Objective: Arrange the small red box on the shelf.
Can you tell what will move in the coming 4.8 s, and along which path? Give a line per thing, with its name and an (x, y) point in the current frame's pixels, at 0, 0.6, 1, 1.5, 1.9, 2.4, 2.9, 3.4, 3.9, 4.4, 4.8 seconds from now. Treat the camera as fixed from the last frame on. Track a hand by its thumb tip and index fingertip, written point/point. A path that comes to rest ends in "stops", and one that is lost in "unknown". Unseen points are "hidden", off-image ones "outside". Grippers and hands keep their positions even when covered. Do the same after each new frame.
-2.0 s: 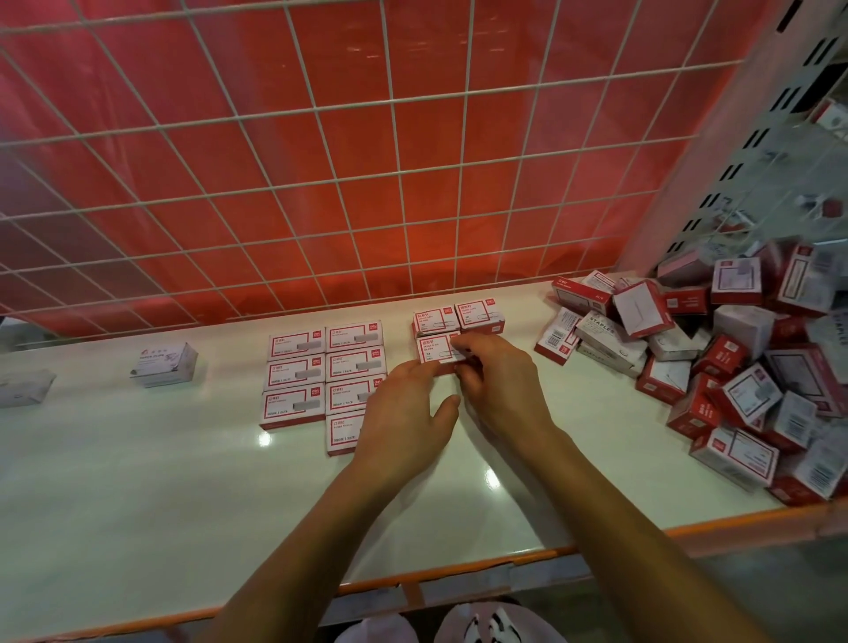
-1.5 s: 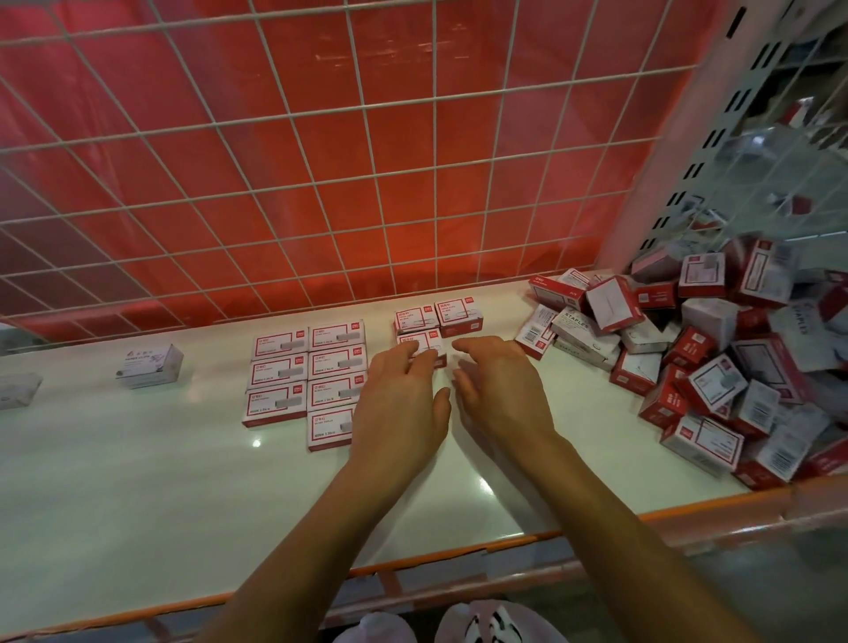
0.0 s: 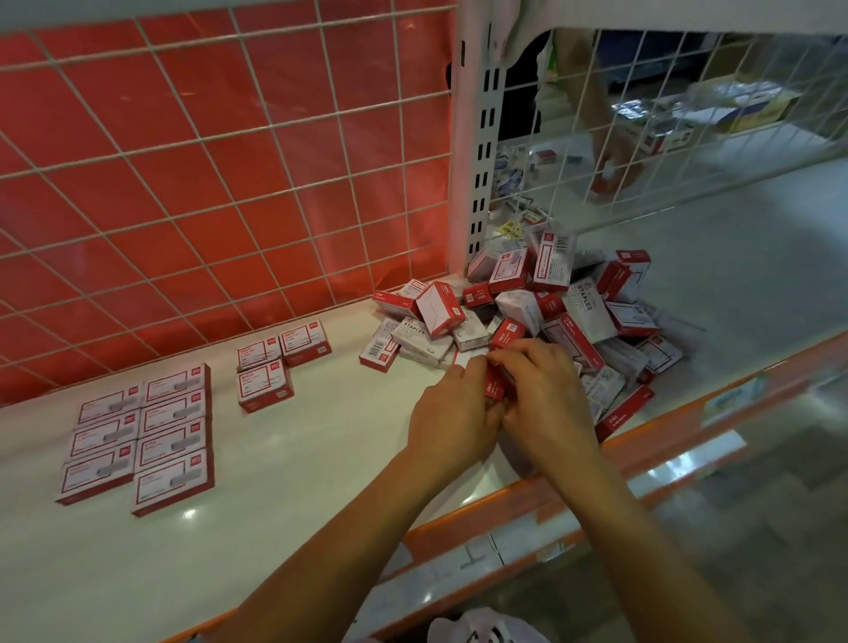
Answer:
small red and white box: (494, 383) (441, 371) (395, 383) (272, 412) (146, 458) (55, 518) outside outside outside outside (20, 544)
long red and white staple box: hidden (480, 366) (445, 380) (345, 408) (228, 444) (160, 486) (93, 516) (80, 517) (97, 506) (90, 511) (90, 511)
left hand: (508, 393)/(492, 355) (453, 376)/(452, 350) (409, 400)/(404, 366) (294, 421)/(270, 381) (177, 482)/(148, 429) (81, 539)/(57, 486) outside outside outside outside (43, 569)/(4, 512)
right hand: (510, 403)/(494, 360) (478, 384)/(470, 334) (440, 398)/(434, 336) (328, 424)/(329, 367) (216, 462)/(216, 402) (154, 504)/(156, 442) (85, 536)/(93, 481) (73, 532)/(89, 480) (97, 525)/(104, 491) (20, 566)/(16, 496) (40, 556)/(39, 487)

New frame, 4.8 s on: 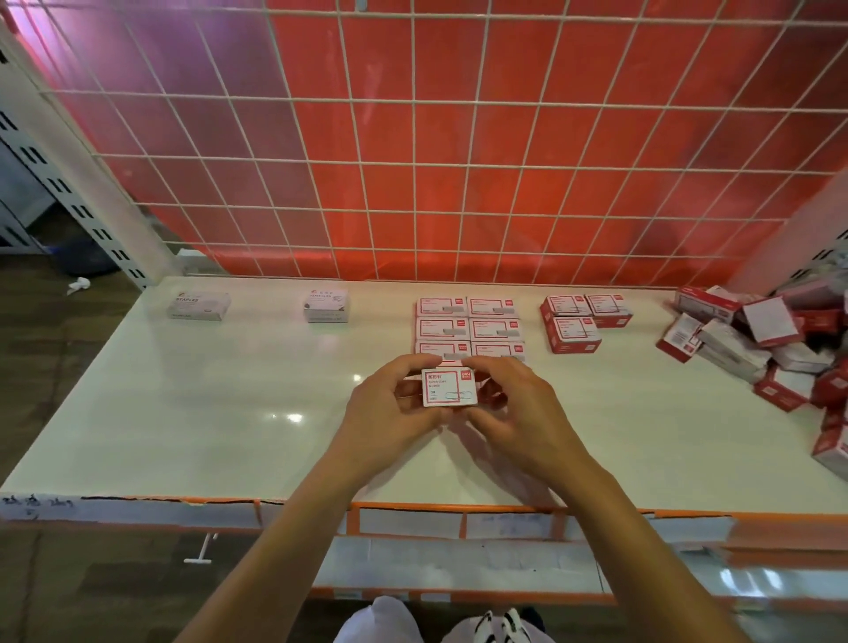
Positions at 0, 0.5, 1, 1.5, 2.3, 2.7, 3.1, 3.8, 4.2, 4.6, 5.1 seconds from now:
small red and white box: (449, 387) (541, 389) (627, 385) (634, 353) (614, 333) (614, 334) (614, 333) (612, 333) (616, 333) (616, 333) (627, 336)
left hand: (455, 412)/(442, 359) (547, 408)/(530, 357) (609, 406)/(589, 355) (619, 379)/(605, 331) (574, 355)/(573, 292) (574, 351)/(573, 290) (574, 348)/(569, 300) (577, 344)/(571, 298) (575, 344)/(571, 297) (580, 342)/(571, 297) (651, 357)/(641, 306)
right hand: (452, 402)/(454, 351) (541, 404)/(542, 346) (627, 395)/(629, 351) (638, 362)/(634, 332) (618, 346)/(613, 307) (618, 344)/(614, 301) (619, 340)/(614, 301) (614, 340)/(612, 301) (620, 340)/(618, 303) (619, 346)/(619, 301) (652, 354)/(648, 312)

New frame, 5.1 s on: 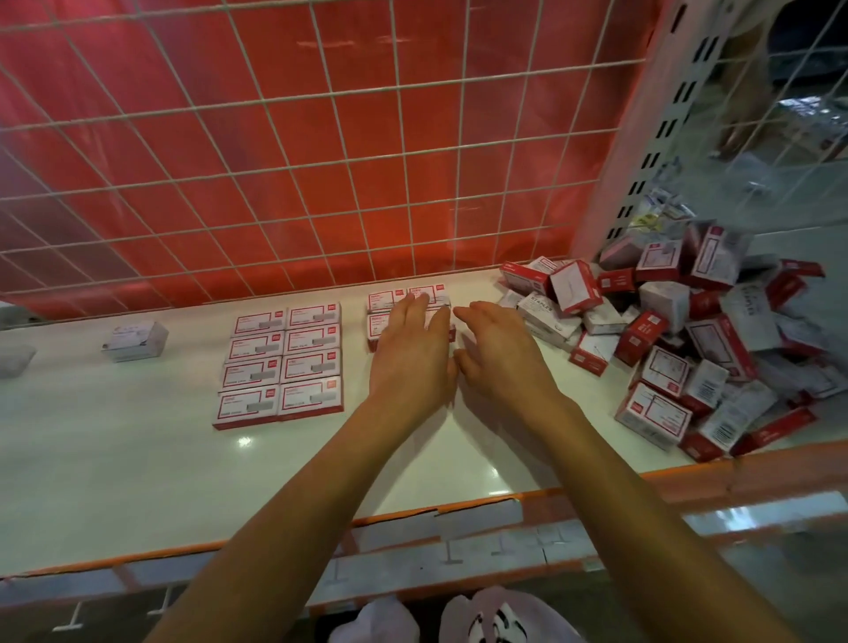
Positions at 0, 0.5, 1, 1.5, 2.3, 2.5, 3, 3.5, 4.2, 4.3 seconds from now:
small red and white box: (655, 415) (655, 415) (655, 415) (652, 423) (562, 406) (535, 402) (463, 437) (480, 441) (491, 449) (482, 442)
small red and white box: (716, 432) (716, 432) (716, 432) (715, 427) (652, 423) (614, 420) (538, 425) (536, 415) (549, 403) (545, 402)
left hand: (458, 344)/(446, 293) (573, 378)/(575, 334) (643, 445)/(663, 377) (647, 428)/(653, 394) (568, 427)/(555, 377) (544, 425)/(528, 376) (505, 466)/(474, 385) (478, 455)/(481, 384) (502, 463)/(504, 411) (497, 460)/(491, 408)
right hand: (456, 341)/(453, 298) (582, 379)/(574, 339) (690, 418)/(715, 381) (679, 439)/(706, 379) (626, 422)/(632, 369) (606, 426)/(590, 371) (551, 429)/(516, 374) (520, 446)/(515, 380) (567, 373)/(541, 375) (560, 379)/(537, 387)

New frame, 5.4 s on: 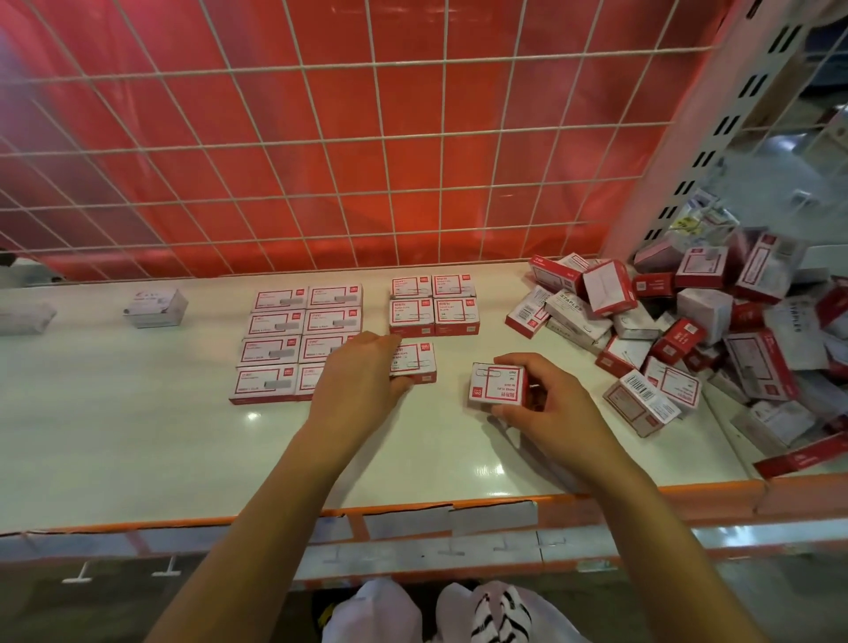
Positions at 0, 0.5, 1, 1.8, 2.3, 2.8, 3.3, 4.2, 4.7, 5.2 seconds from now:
small red and white box: (413, 361) (411, 347) stops
small red and white box: (498, 386) (492, 379) (488, 375) (463, 352) (462, 350) (466, 347) (460, 342) stops
left hand: (420, 372)/(405, 331) (422, 351)/(407, 309) (421, 350)/(404, 302) (471, 350)/(464, 307) (449, 355)/(453, 327) (439, 390)/(425, 337) (436, 389)/(422, 338) (529, 384)/(523, 329) (626, 418)/(645, 345) (637, 410)/(646, 372)
right hand: (492, 407)/(492, 360) (485, 399)/(488, 354) (484, 395)/(487, 352) (485, 355)/(484, 341) (460, 365)/(467, 319) (466, 352)/(468, 314) (465, 347)/(463, 317) (535, 385)/(539, 354) (694, 398)/(685, 367) (661, 404)/(674, 367)

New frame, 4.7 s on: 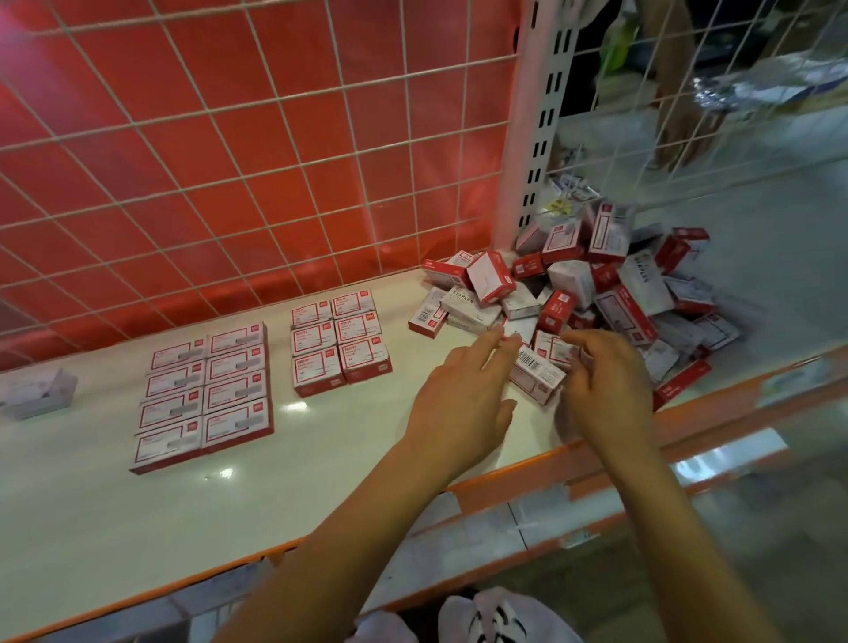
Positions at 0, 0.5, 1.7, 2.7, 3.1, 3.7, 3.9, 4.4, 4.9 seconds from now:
small red and white box: (535, 374) (535, 380) (469, 399) (393, 402) (332, 409) (322, 405) (323, 402) stops
small red and white box: (555, 350) (554, 355) (531, 379) (449, 389) (391, 397) (372, 390) (368, 386) stops
left hand: (519, 391)/(521, 322) (530, 382)/(531, 346) (484, 424)/(461, 369) (397, 419)/(381, 369) (340, 423)/(329, 379) (325, 412)/(315, 378) (326, 410)/(311, 379) (325, 406)/(304, 367) (294, 345)/(300, 348)
right hand: (577, 359)/(565, 333) (556, 371)/(562, 335) (521, 411)/(534, 338) (449, 403)/(438, 350) (390, 408)/(382, 363) (372, 399)/(378, 364) (369, 396)/(381, 358) (371, 394)/(377, 374) (382, 349)/(392, 331)

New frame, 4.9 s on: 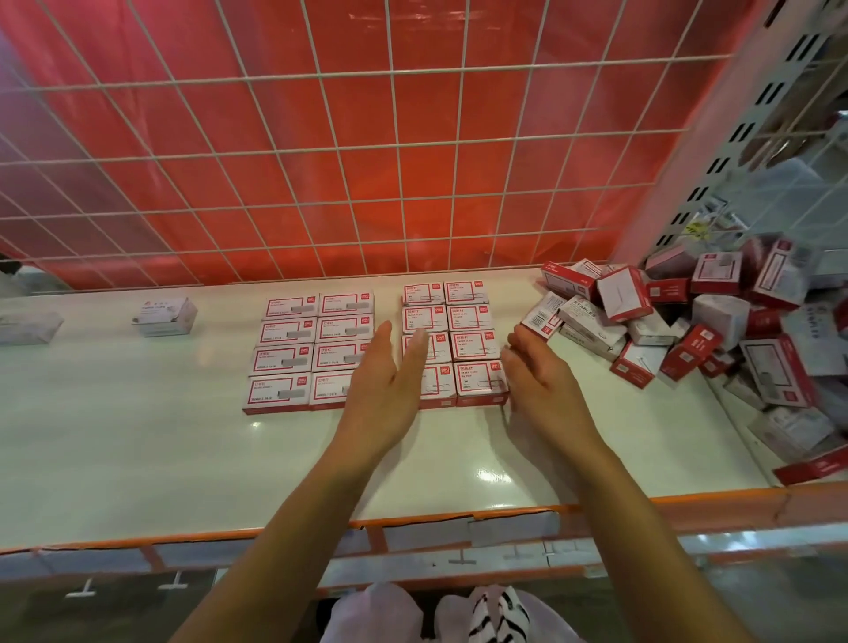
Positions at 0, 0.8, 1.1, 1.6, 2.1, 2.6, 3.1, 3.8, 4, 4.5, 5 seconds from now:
left hand: (427, 327)/(417, 328) (418, 310)/(433, 304) (418, 311)/(436, 305) (414, 304)/(433, 300) (400, 275)/(438, 291) (407, 281)/(439, 290) (453, 284)/(424, 268) (582, 361)/(586, 317) (629, 389)/(639, 346) (745, 386)/(788, 354) (766, 400)/(793, 358)
right hand: (504, 348)/(508, 330) (492, 329)/(472, 309) (493, 334)/(479, 316) (498, 328)/(485, 309) (484, 278)/(475, 277) (484, 288)/(466, 284) (502, 304)/(497, 286) (594, 374)/(590, 339) (648, 397)/(641, 367) outside/(823, 393) outside/(847, 411)

